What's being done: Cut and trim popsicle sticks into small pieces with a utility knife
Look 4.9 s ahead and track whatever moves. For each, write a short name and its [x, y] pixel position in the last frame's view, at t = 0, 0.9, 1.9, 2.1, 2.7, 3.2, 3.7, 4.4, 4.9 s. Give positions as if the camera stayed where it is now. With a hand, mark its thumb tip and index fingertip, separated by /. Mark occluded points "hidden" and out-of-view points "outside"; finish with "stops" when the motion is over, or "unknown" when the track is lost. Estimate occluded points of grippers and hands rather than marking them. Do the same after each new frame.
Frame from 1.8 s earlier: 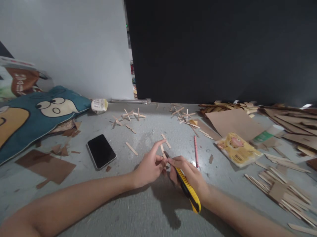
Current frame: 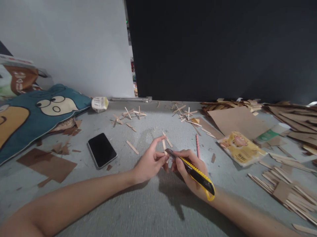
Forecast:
yellow and black utility knife: [192, 171] [187, 172] [186, 172] [186, 172] [187, 178] stops
left hand: [200, 154]/[195, 138] [194, 148]/[189, 135] [194, 145]/[193, 140] [194, 144]/[193, 141] [194, 146]/[193, 143] [194, 145]/[191, 144] [193, 145]/[191, 143] [196, 148]/[193, 143] [194, 148]/[193, 143]
right hand: [204, 157]/[201, 156] [201, 159]/[195, 156] [201, 159]/[195, 156] [201, 159]/[195, 157] [201, 162]/[195, 159] stops

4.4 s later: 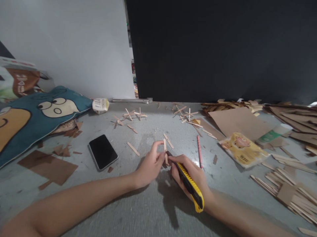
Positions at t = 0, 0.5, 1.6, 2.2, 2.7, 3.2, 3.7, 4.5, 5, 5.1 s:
yellow and black utility knife: [187, 181] [187, 181] [189, 182] [188, 182] [188, 181] [188, 180] [184, 182] [185, 184] [200, 171] [209, 174]
short popsicle stick piece: [165, 151] [165, 150] [166, 150] [166, 149] [167, 149] [167, 148] [167, 148] [169, 149] [172, 151] [172, 149]
left hand: [197, 149]/[194, 145] [196, 149]/[194, 144] [195, 150]/[194, 145] [194, 152]/[195, 145] [194, 151]/[196, 145] [195, 150]/[195, 144] [197, 150]/[196, 145] [197, 150]/[198, 147] [195, 151]/[198, 152] [195, 151]/[198, 152]
right hand: [202, 164]/[197, 160] [202, 165]/[196, 160] [202, 166]/[197, 161] [203, 166]/[197, 161] [203, 165]/[197, 160] [200, 165]/[198, 158] [199, 168]/[199, 162] [200, 168]/[201, 167] [207, 162]/[205, 158] [213, 161]/[209, 157]

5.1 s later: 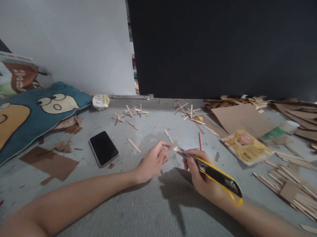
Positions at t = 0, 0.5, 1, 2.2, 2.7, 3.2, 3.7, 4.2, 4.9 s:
yellow and black utility knife: [210, 170] [192, 157] [191, 162] [188, 168] [187, 170] [186, 173] [186, 176] [189, 171] [186, 181]
short popsicle stick piece: [172, 146] [172, 152] [164, 146] [163, 144] [163, 144] [163, 145] [164, 145] stops
left hand: [195, 148]/[198, 149] [196, 146]/[198, 151] [199, 144]/[195, 151] [199, 150]/[196, 143] [198, 151]/[196, 144] [198, 152]/[196, 144] [197, 153]/[198, 146] stops
right hand: [214, 157]/[210, 154] [209, 151]/[203, 142] [207, 154]/[204, 146] [205, 161]/[200, 155] unknown

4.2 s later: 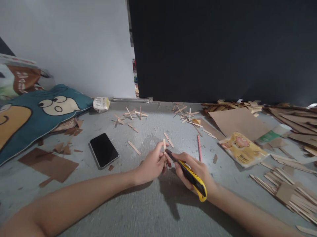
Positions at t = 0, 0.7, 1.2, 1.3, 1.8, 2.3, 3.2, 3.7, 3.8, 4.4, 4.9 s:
yellow and black utility knife: [189, 173] [186, 183] [190, 173] [190, 173] [189, 175] [189, 176] [193, 168] [194, 164] [194, 164] [195, 160] [195, 157]
right hand: [205, 164]/[198, 159] [204, 169]/[195, 164] [207, 161]/[202, 155] [206, 161]/[202, 155] [206, 163]/[200, 158] [206, 164]/[199, 159] [207, 158]/[203, 155] [209, 154]/[205, 154] [209, 153]/[205, 153] [210, 150]/[205, 150] [210, 150]/[206, 149]

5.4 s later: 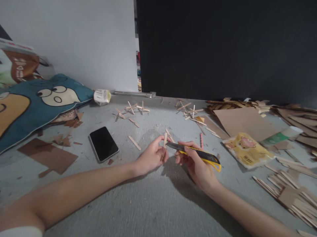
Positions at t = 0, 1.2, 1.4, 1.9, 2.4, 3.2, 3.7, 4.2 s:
yellow and black utility knife: [195, 153] [201, 160] [198, 174] [193, 176] [189, 178] [193, 170] [198, 163] [198, 161]
short popsicle stick piece: [165, 140] [172, 144] [170, 142] [171, 141] [170, 140] [170, 140] [171, 138] [170, 137]
left hand: [200, 145]/[198, 143] [201, 149]/[201, 149] [200, 147]/[199, 145] [199, 146]/[202, 145] [196, 147]/[200, 144] [198, 143]/[201, 147] [199, 141]/[200, 145] [199, 142]/[198, 145]
right hand: [212, 146]/[207, 146] [214, 150]/[212, 148] [211, 160]/[204, 158] [209, 163]/[200, 160] [206, 161]/[198, 161] [206, 157]/[200, 157] [210, 150]/[204, 152] [212, 149]/[204, 149]

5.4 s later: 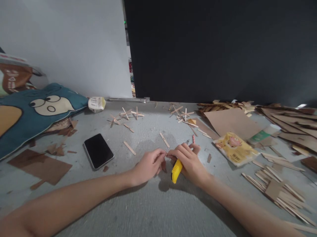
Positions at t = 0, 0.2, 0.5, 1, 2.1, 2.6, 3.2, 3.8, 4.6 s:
yellow and black utility knife: [178, 167] [176, 165] [175, 163] [171, 164] [178, 165] [173, 164] [174, 158] [182, 162] [175, 162]
left hand: [196, 152]/[194, 162] [194, 153]/[193, 163] [192, 154]/[194, 162] [191, 153]/[192, 159] [193, 152]/[192, 158] [193, 151]/[192, 158] [193, 149]/[191, 157] [194, 147]/[190, 156] [195, 152]/[194, 157]
right hand: [202, 154]/[193, 154] [202, 155]/[194, 155] [205, 159]/[195, 156] [203, 163]/[193, 159] [197, 151]/[196, 152] [198, 152]/[195, 154] [202, 151]/[198, 151] [202, 148]/[198, 147] [199, 152]/[196, 154]

